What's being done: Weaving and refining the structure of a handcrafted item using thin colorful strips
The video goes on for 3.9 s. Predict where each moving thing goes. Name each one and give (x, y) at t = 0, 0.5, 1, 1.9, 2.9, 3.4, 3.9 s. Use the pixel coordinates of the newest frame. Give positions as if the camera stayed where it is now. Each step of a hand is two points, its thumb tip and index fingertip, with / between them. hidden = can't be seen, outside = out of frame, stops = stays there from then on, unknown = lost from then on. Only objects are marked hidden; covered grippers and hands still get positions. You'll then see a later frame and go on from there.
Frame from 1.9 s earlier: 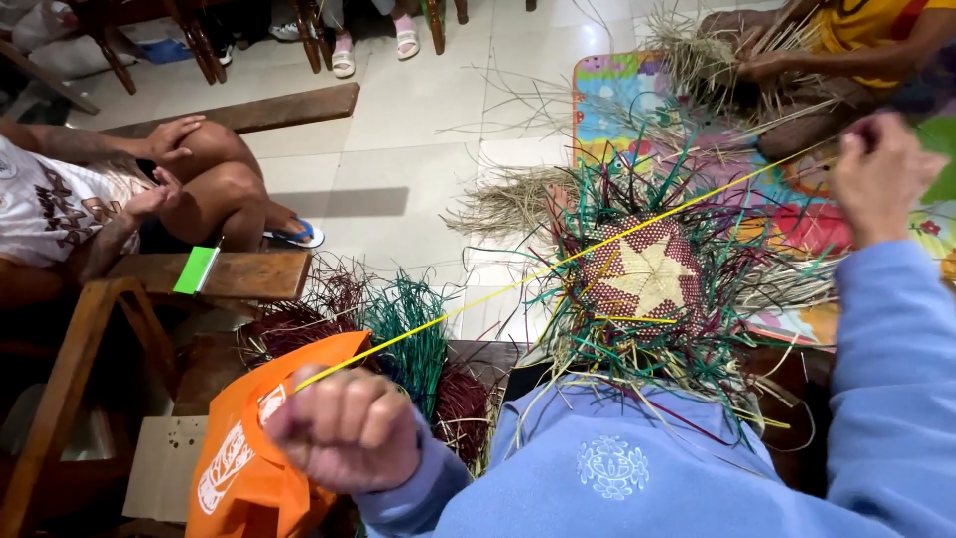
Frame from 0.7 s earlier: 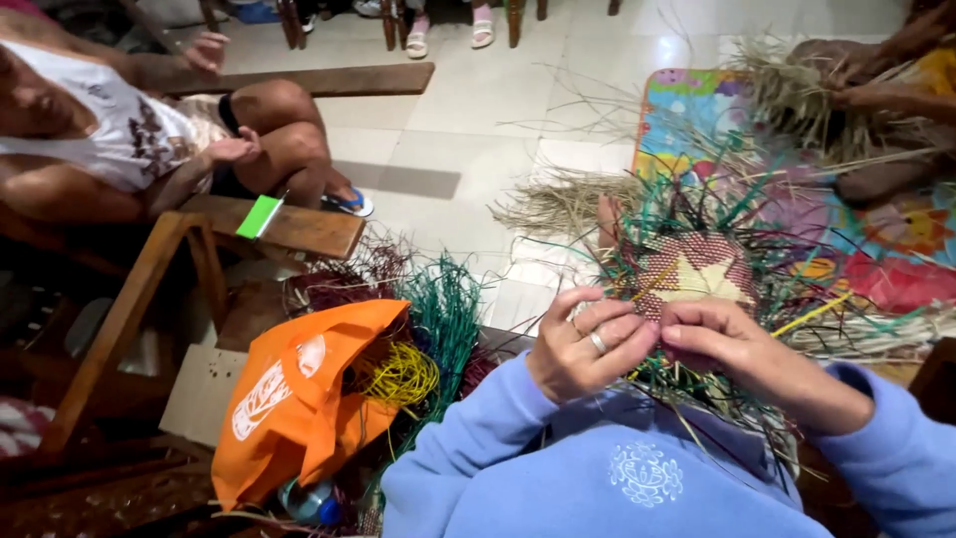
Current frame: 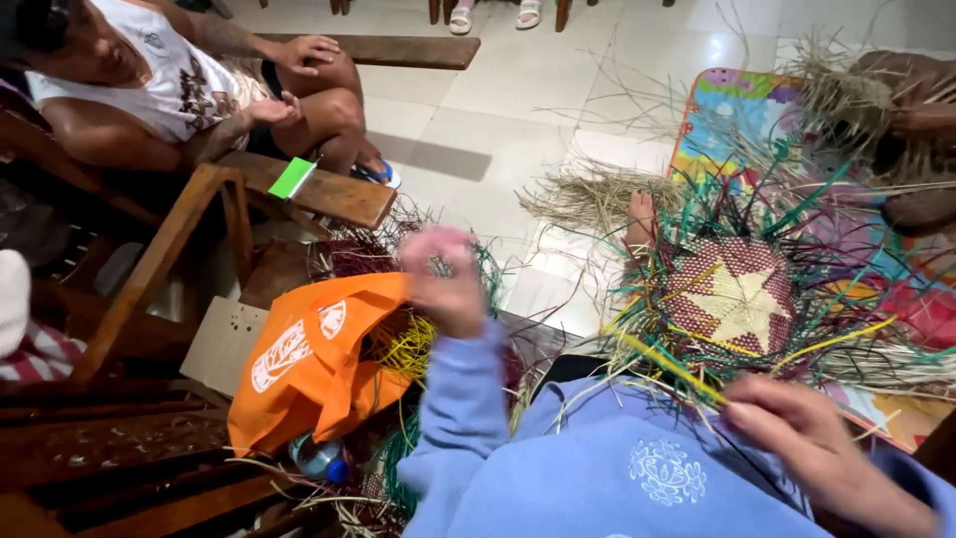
long thin yellow strip: (724, 400) hidden hidden hidden (769, 298) (763, 352) (705, 287)
left hand: (450, 238)/(452, 239) (685, 369)/(685, 350) (677, 332)/(672, 318) (688, 354)/(702, 358) (684, 358)/(693, 378) (616, 396)/(619, 422) (660, 325)/(678, 315)
right hand: (737, 414)/(719, 425) (728, 365)/(717, 345) (720, 367)/(715, 359) (738, 364)/(727, 334) unknown

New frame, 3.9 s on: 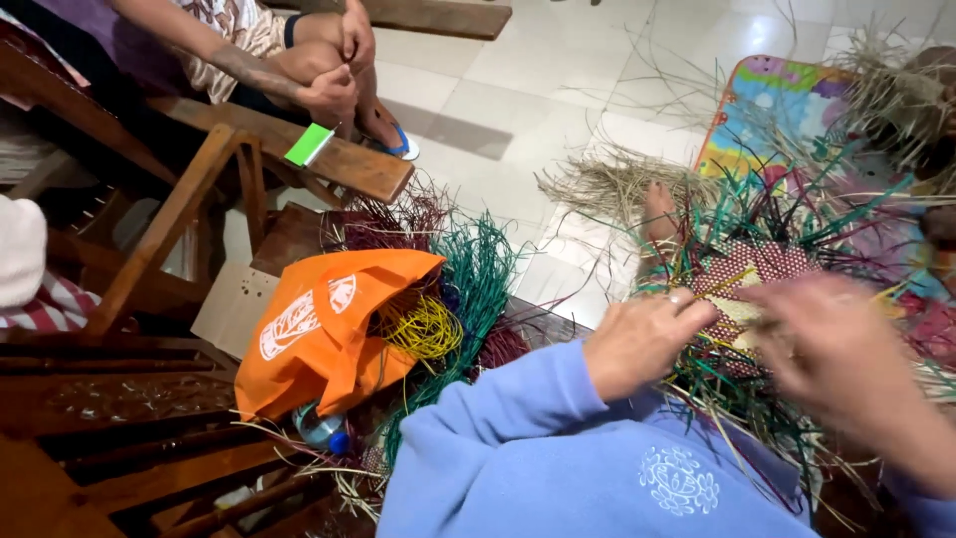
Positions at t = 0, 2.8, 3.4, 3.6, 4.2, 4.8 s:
long thin yellow strip: (732, 284) hidden (729, 312) (744, 281) (788, 278) (737, 316)
left hand: (680, 321)/(700, 312) (592, 264)/(600, 236) (713, 316)/(715, 325) (704, 313)/(707, 324) (584, 334)/(587, 345) (483, 335)/(487, 345)
right hand: (754, 340)/(745, 289) (873, 309)/(897, 229) (755, 283)/(745, 279) (805, 227)/(794, 242) unknown

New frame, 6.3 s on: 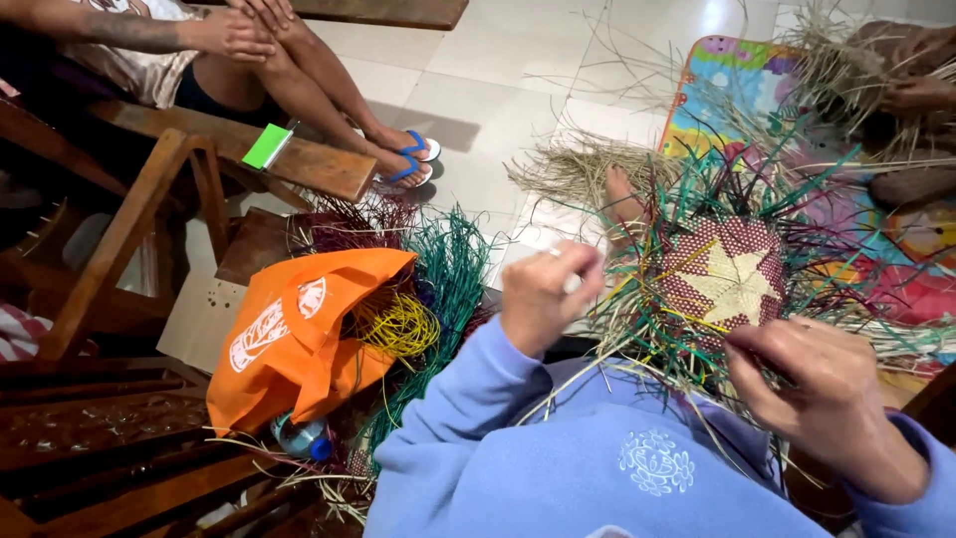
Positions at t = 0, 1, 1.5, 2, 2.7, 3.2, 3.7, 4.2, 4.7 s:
maroon woven piece with cream star and loose strips: (723, 276) (723, 276) (723, 276) (723, 276) (723, 276) (723, 276) (742, 280) (775, 285) (881, 294)
long thin yellow strip: (717, 332) (688, 348) (662, 363) (676, 359) (687, 359) hidden hidden hidden hidden
left hand: (585, 261)/(588, 253) (681, 349)/(688, 340) (585, 292)/(589, 281) (581, 318)/(587, 311) (660, 338)/(659, 327) (520, 275)/(521, 269) (639, 250)/(640, 267) (695, 313)/(688, 292) (708, 347)/(716, 319)
right hand: (736, 360)/(735, 346) (692, 368)/(684, 363) (677, 385)/(672, 386) (686, 374)/(685, 362) (711, 376)/(711, 361) outside (726, 360)/(714, 360) (889, 423)/(855, 406) (823, 368)/(817, 364)

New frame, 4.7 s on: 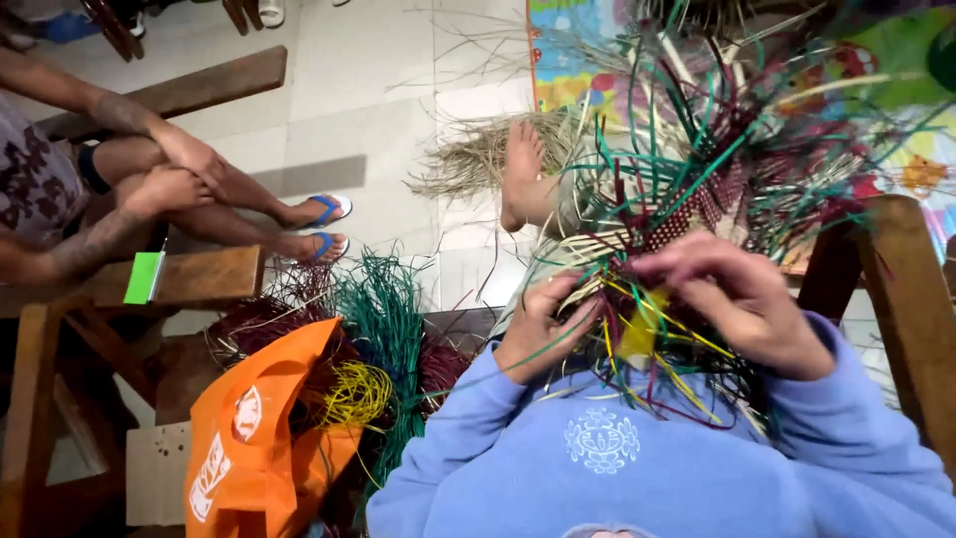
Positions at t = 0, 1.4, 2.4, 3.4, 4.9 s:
maroon woven piece with cream star and loose strips: (692, 212) (680, 197) (660, 212) (663, 200) (680, 186)
left hand: (596, 307)/(593, 279) (574, 255)/(570, 246) (474, 263)/(481, 250) (537, 233)/(540, 232) (580, 238)/(570, 233)
right hand: (684, 292)/(676, 291) (626, 237)/(630, 229) (621, 229)/(624, 221) (611, 229)/(617, 226) (619, 228)/(625, 224)

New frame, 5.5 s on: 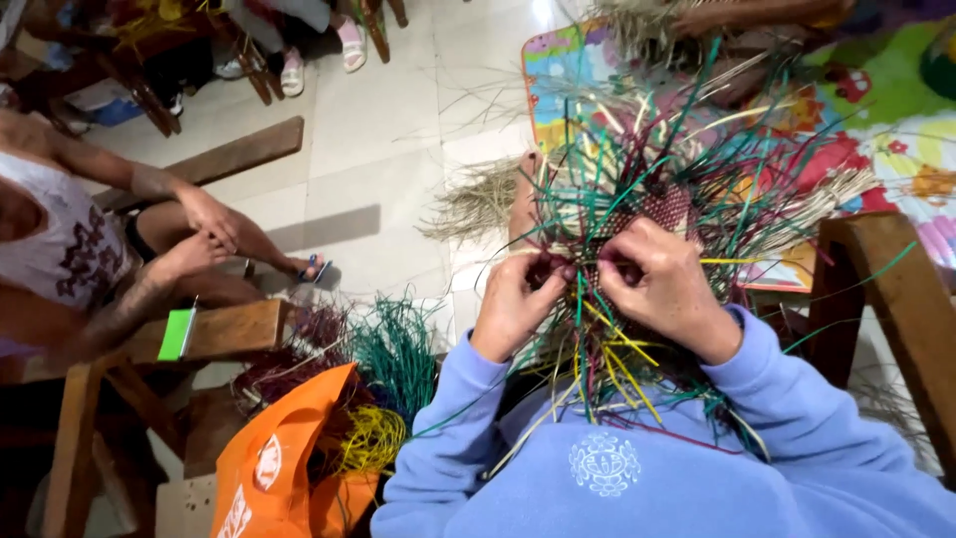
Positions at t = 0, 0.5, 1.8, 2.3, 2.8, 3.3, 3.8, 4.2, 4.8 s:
maroon woven piece with cream star and loose strips: (651, 224) (663, 232) (649, 248) (610, 333) (612, 271) (599, 236) (625, 242) stops
left hand: (567, 276)/(560, 275) (573, 275)/(574, 277) (570, 289)/(570, 284) (509, 360)/(510, 349) (531, 246)/(535, 247) (542, 276)/(544, 276) (559, 291)/(559, 286) (563, 294)/(563, 293) (558, 309)/(556, 305)
right hand: (601, 263)/(604, 262) (607, 268)/(612, 267) (602, 284)/(602, 284) (559, 372)/(554, 364) (574, 253)/(570, 243) (562, 268)/(563, 261) (579, 282)/(585, 281) (569, 297)/(562, 289) (553, 297)/(556, 295)

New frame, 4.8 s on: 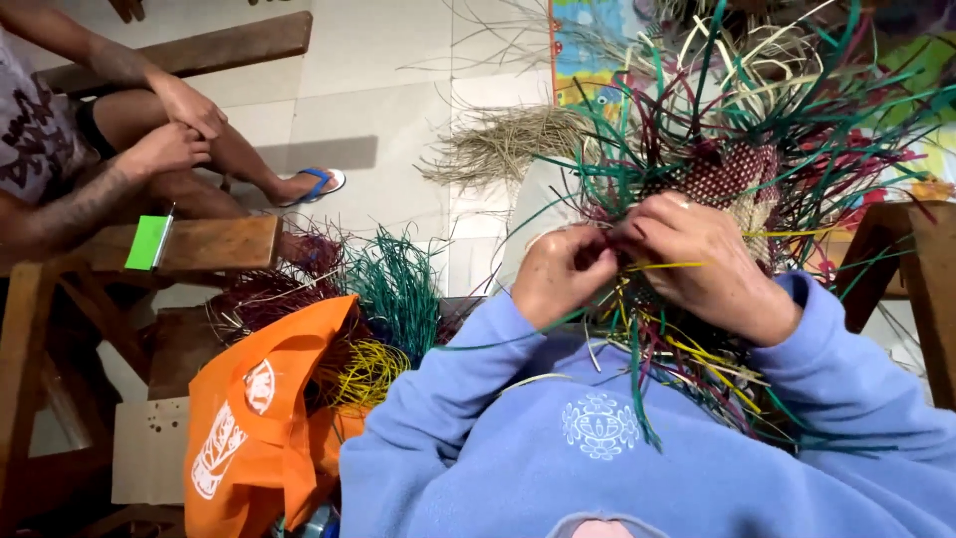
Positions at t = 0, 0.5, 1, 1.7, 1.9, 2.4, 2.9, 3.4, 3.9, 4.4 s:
left hand: (613, 258)/(609, 254) (608, 252)/(613, 248) (614, 256)/(611, 251) (617, 243)/(618, 241) (622, 250)/(619, 249) (621, 260)/(625, 248) (621, 248)/(622, 248) (619, 220)/(611, 231) (618, 221)/(614, 224) (631, 225)/(618, 227)
right hand: (625, 242)/(629, 240) (630, 265)/(623, 257) (637, 238)/(624, 235) (644, 277)/(631, 255) (653, 272)/(642, 256) (660, 250)/(668, 240) (654, 292)/(651, 271) (733, 309)/(732, 298) (801, 314)/(801, 309) (850, 306)/(845, 285)

